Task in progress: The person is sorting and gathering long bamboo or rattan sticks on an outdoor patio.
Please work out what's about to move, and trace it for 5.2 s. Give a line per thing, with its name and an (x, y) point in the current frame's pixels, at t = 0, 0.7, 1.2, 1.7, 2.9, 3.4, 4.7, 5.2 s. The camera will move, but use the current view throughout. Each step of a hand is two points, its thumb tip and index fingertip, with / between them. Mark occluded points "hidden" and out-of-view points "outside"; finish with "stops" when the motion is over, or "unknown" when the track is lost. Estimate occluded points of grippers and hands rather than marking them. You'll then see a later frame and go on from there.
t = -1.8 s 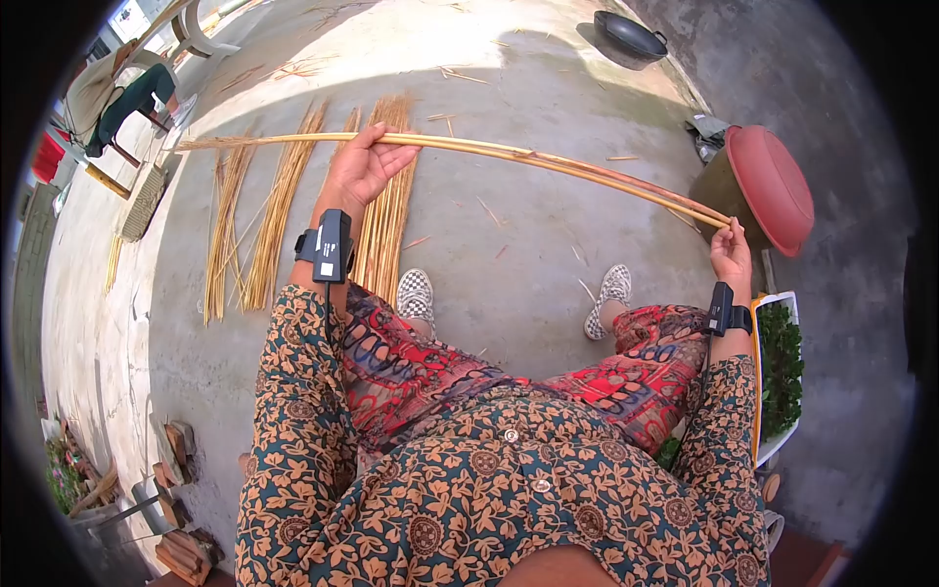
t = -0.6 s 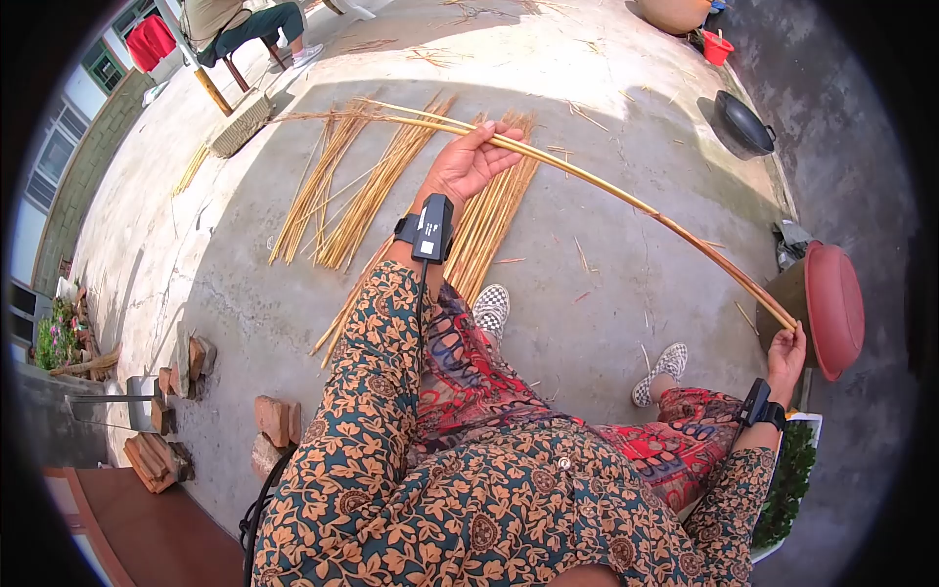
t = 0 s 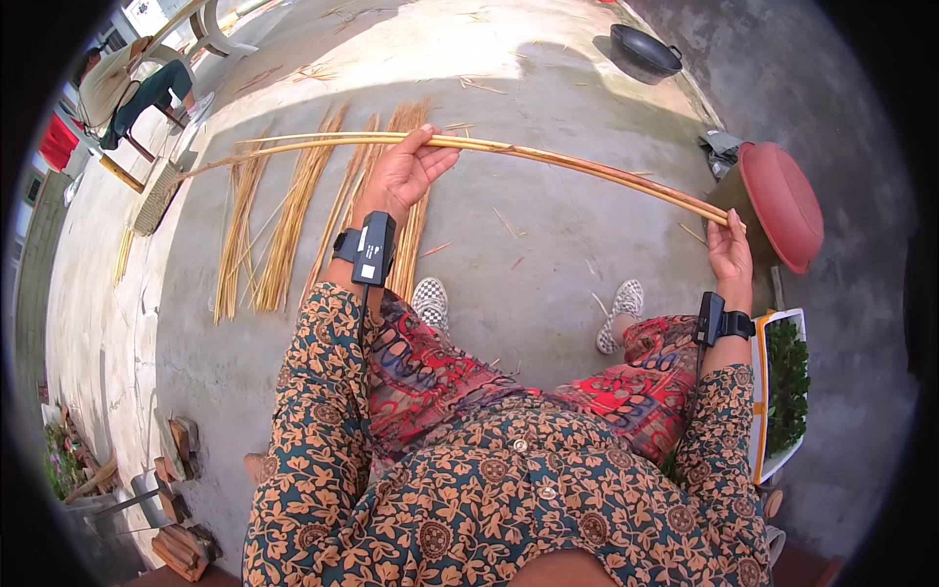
bunch of long yellow stalks: (499, 148) (529, 150) (531, 150) (481, 137) (412, 105) (551, 117) (577, 131) (560, 139)
left hand: (426, 130)/(435, 134) (423, 128)/(431, 129) (422, 128)/(432, 129) (436, 120)/(447, 124) (451, 116)/(453, 123) (564, 148)/(550, 149) (355, 365)/(357, 364) (348, 323)/(347, 316)
right hand: (731, 214)/(732, 214) (727, 211)/(729, 204) (733, 211)/(731, 202) (737, 211)/(732, 206) (674, 183)/(670, 179) (529, 189)/(532, 187) (561, 131)/(561, 131) (546, 137)/(545, 138)

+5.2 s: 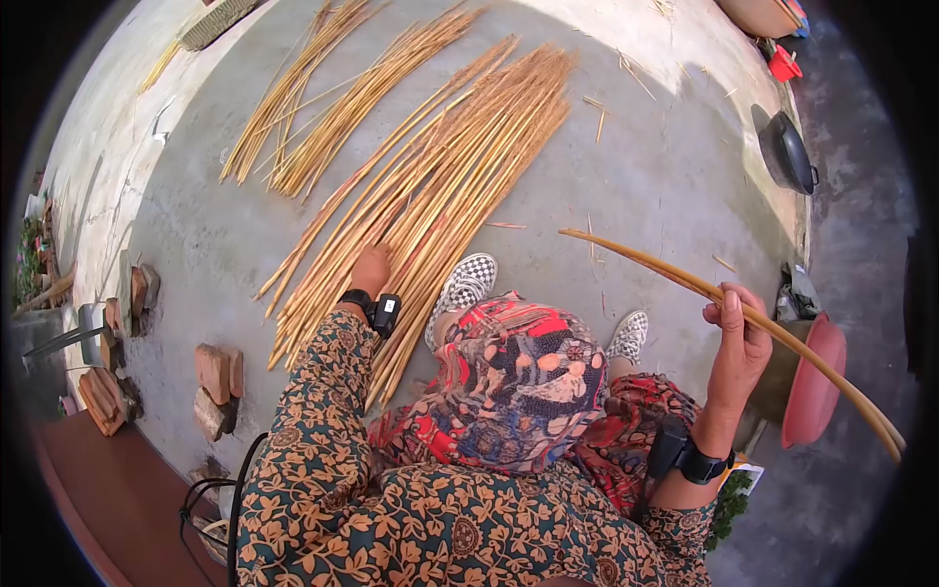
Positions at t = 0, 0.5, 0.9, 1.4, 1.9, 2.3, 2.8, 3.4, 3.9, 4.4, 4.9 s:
bunch of long yellow stalks: (741, 310) (729, 324) (729, 334) (725, 334) (725, 338) (726, 343) (728, 344) (735, 354) (725, 351) (737, 351) (768, 339)
few long yellow stalks: hidden hidden hidden hidden hidden hidden hidden hidden hidden (442, 228) (459, 248)
left hand: (384, 259)/(385, 250) (387, 260)/(383, 259) (369, 257)/(366, 254) (387, 247)/(386, 246) (411, 240)/(410, 239) (413, 253)/(414, 251) (418, 249)/(414, 242) (425, 248)/(413, 241) (416, 255)/(408, 256) (427, 259)/(420, 258) (428, 279)/(431, 294)
right hand: (733, 299)/(728, 290) (733, 321)/(728, 313) (732, 331)/(727, 322) (730, 332)/(724, 324) (725, 334)/(722, 326) (723, 338)/(721, 329) (722, 339)/(719, 330) (717, 340)/(717, 334) (715, 342)/(715, 334) (711, 337)/(712, 332) (712, 325)/(715, 320)

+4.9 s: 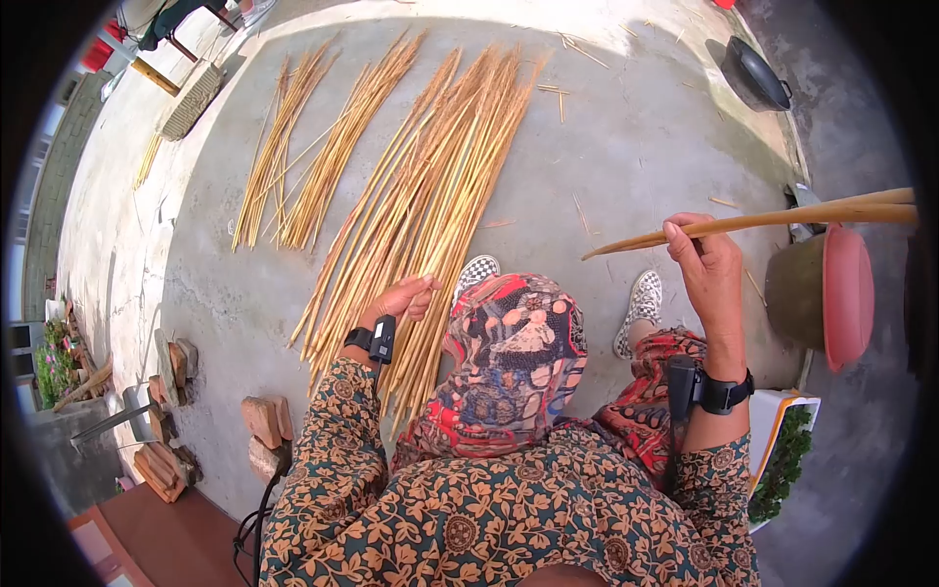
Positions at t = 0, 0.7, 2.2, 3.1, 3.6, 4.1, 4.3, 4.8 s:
bunch of long yellow stalks: (734, 223) (743, 182) (689, 179) (738, 186) (715, 207) (712, 193) (729, 204) (692, 210)
few long yellow stalks: (450, 242) (470, 82) hidden hidden hidden hidden hidden hidden
left hand: (431, 276)/(438, 289) (499, 90)/(509, 89) (628, 243)/(630, 209) (629, 248)/(630, 209) (638, 247)/(639, 232) (641, 253)/(646, 221) (664, 261)/(657, 224) (615, 206)/(606, 194)
right hand: (672, 228)/(675, 224) (712, 193)/(693, 188) (669, 194)/(660, 178) (712, 203)/(706, 182) (705, 215)/(690, 193) (707, 197)/(683, 186) (735, 191)/(710, 178) (737, 207)/(731, 204)

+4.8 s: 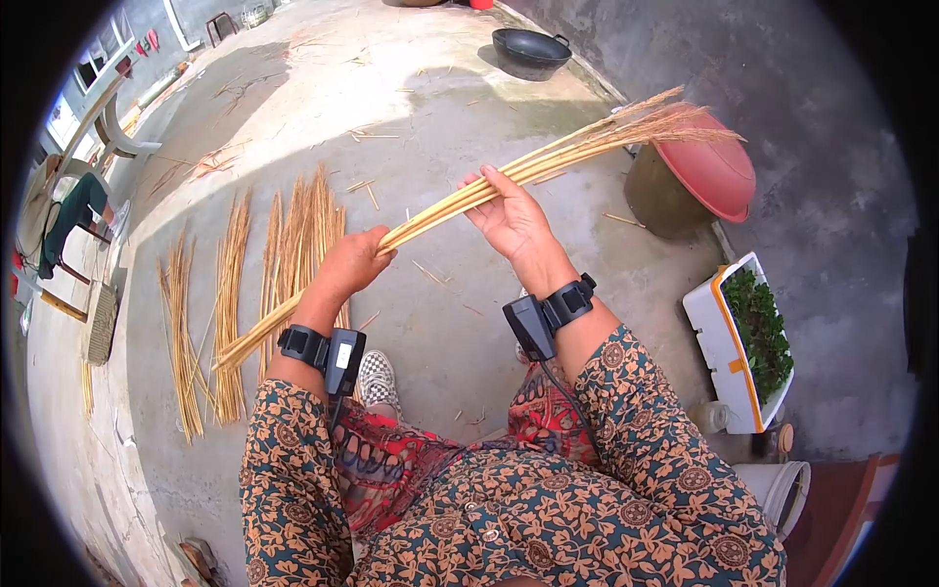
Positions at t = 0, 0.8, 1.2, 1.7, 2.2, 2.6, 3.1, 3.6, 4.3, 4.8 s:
bunch of long yellow stalks: (455, 204) (450, 194) (452, 194) (458, 196) (458, 207) (468, 207) (459, 211) (377, 255) (385, 252) (386, 244)
left hand: (392, 251)/(383, 247) (349, 284)/(341, 274) (347, 293)/(340, 284) (349, 287)/(338, 279) (363, 302)/(352, 295) (359, 273)/(361, 299) (363, 268)/(351, 290) (374, 268)/(357, 273) (362, 264)/(364, 256) (377, 257)/(370, 245)
right hand: (487, 168)/(484, 171) (484, 173)/(482, 179) (530, 155)/(517, 165) (531, 164)/(532, 168) (535, 160)/(531, 164) (537, 160)/(535, 163) (540, 161)/(540, 164) (545, 159)/(543, 160) (545, 157)/(541, 157) (492, 172)/(486, 170)

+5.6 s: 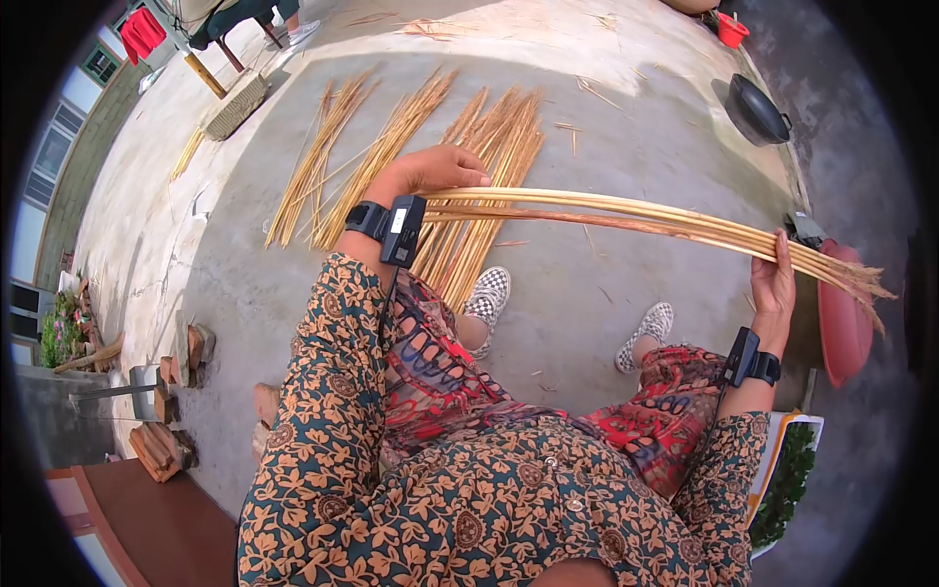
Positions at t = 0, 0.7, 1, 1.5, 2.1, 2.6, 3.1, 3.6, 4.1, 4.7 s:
bunch of long yellow stalks: (646, 216) (639, 224) (636, 222) (651, 231) (704, 240) (702, 221) (688, 208) (698, 215) (696, 195) (652, 147)
left hand: (488, 184)/(481, 188) (477, 190)/(479, 190) (458, 187)/(462, 188) (450, 184)/(452, 183) (479, 180)/(474, 161) (558, 190)/(583, 172) (548, 171)/(574, 158) (548, 188)/(572, 176) (612, 203)/(621, 174) (644, 126)/(644, 110)
right hand: (783, 238)/(781, 232) (787, 253)/(783, 248) (787, 259)/(784, 253) (785, 261)/(783, 259) (784, 254)/(780, 255) (775, 231)/(769, 230) (766, 235)/(765, 221) (774, 234)/(769, 219) (768, 224)/(763, 219) (766, 211)/(759, 204)

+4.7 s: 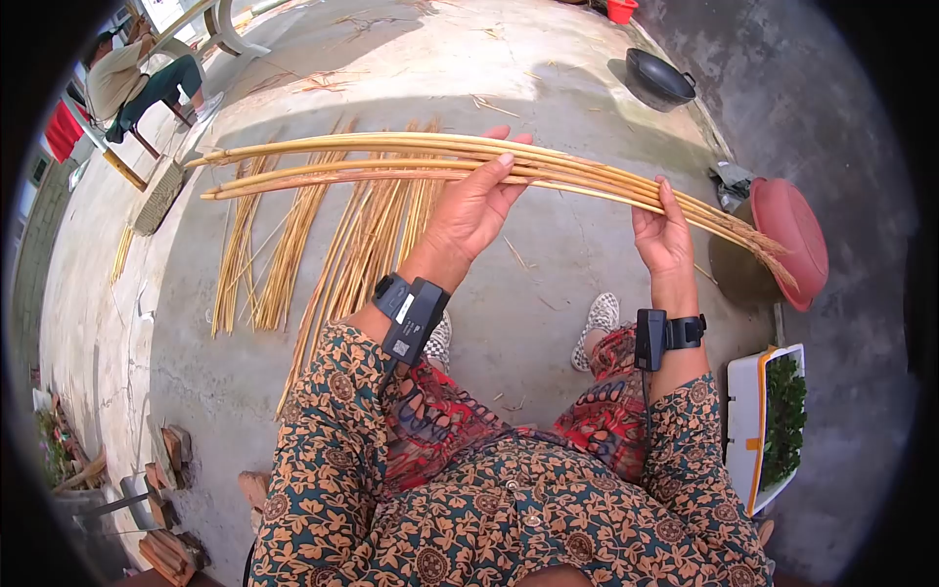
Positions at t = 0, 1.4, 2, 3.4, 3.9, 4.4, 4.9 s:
bunch of long yellow stalks: (528, 164) (485, 144) (496, 150) stops
left hand: (507, 153)/(508, 133) (424, 123)/(443, 110) (332, 125)/(351, 115) (333, 132)/(358, 120) (312, 135)/(329, 121) (310, 136)/(331, 117) (297, 142)/(331, 116)
right hand: (666, 186)/(658, 181) (687, 195)/(681, 180) (695, 202)/(689, 189) (704, 209)/(697, 197) stops

